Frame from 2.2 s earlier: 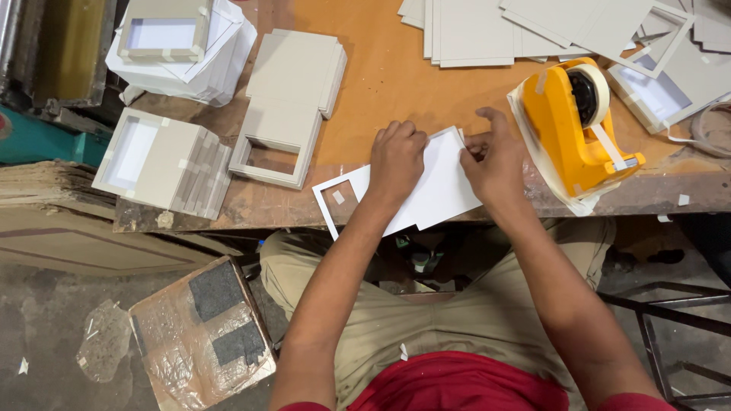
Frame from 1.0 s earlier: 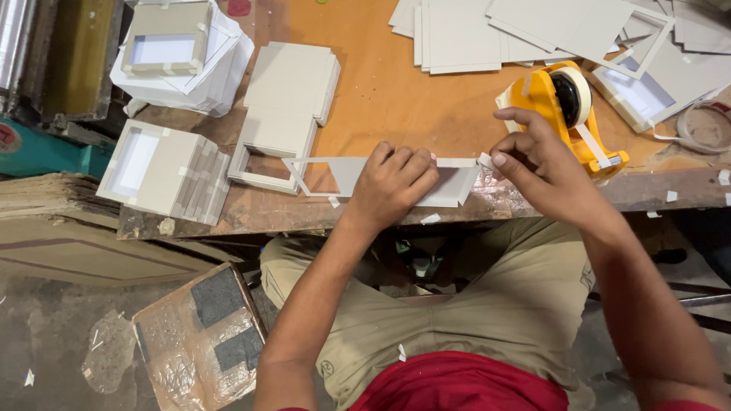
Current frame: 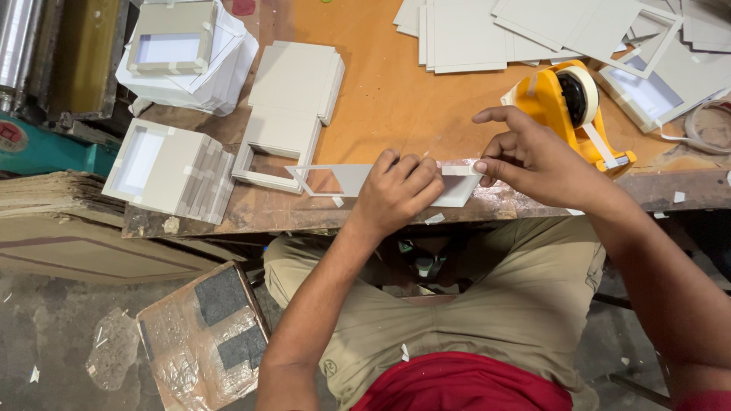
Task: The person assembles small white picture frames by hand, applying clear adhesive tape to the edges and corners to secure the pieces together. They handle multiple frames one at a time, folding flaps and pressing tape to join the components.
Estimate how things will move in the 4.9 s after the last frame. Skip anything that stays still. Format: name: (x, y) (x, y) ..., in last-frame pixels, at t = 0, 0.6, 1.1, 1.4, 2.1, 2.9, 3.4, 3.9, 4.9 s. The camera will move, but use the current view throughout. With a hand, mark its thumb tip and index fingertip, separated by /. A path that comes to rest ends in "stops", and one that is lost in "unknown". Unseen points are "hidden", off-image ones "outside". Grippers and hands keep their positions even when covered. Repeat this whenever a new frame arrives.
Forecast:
white cardboard frame blank with window: (385, 184) (385, 183) (396, 209) (402, 219) (446, 239) (454, 227) (457, 230) (456, 233) (437, 224)
small piece of tape: hidden hidden hidden hidden hidden (597, 140) (574, 184) (550, 229) (510, 237)
left hand: (434, 180)/(432, 177) (434, 181)/(432, 177) (411, 152)/(408, 152) (422, 155)/(422, 152) (427, 159)/(426, 156) (413, 166)/(412, 163) (413, 168)/(411, 165) (442, 158)/(448, 157) (473, 236)/(475, 221)
right hand: (481, 168)/(475, 123) (486, 162)/(500, 125) (457, 164)/(460, 152) (449, 167)/(448, 153) (446, 160)/(444, 153) (606, 153)/(612, 151) (634, 211)/(656, 198) (554, 232)/(572, 209) (516, 234)/(513, 192)

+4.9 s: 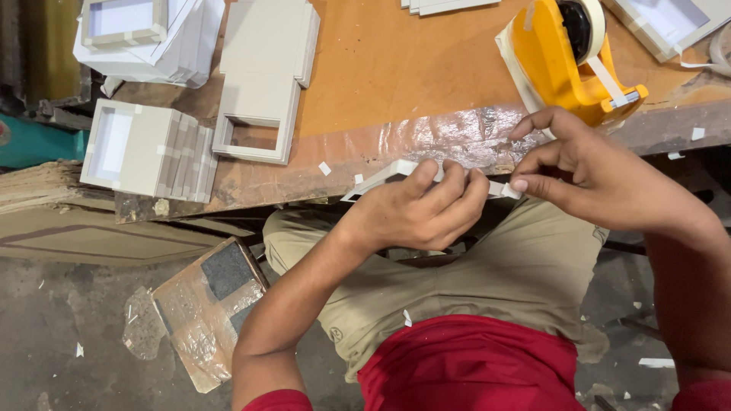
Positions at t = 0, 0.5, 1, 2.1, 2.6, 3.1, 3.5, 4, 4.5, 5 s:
white cardboard frame blank with window: (423, 185) (419, 207) (418, 214) (404, 214) (402, 216) (404, 216) (404, 220) (404, 197) (438, 202) (433, 203)
small piece of tape: (511, 191) (502, 215) (505, 219) (493, 217) (482, 222) (482, 222) (481, 226) hidden hidden hidden
left hand: (463, 195)/(465, 177) (463, 216)/(472, 205) (450, 222)/(453, 214) (435, 229)/(439, 217) (437, 236)/(440, 220) (439, 233)/(440, 222) (442, 228)/(441, 227) (359, 147)/(364, 143) (381, 138)/(379, 135) (387, 133)/(391, 122)
right hand: (516, 188)/(514, 138) (509, 214)/(510, 169) (514, 211)/(526, 171) (508, 219)/(519, 197) (495, 226)/(503, 203) (494, 226)/(503, 205) (491, 226)/(504, 206) (495, 174)/(504, 151) (417, 137)/(416, 125) (413, 138)/(413, 128)

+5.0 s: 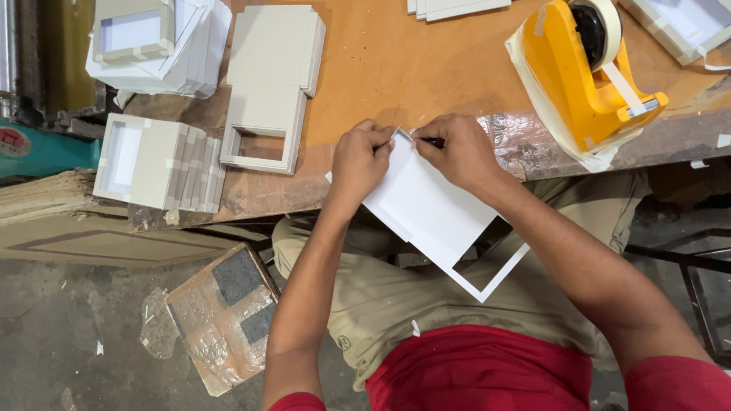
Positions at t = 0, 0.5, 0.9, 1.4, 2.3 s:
white cardboard frame blank with window: (437, 210) (443, 210) (449, 196) stops
right hand: (417, 145)/(416, 135) (418, 147)/(419, 137) (644, 81)/(657, 71) (658, 78)/(676, 74) (611, 38)/(631, 17)

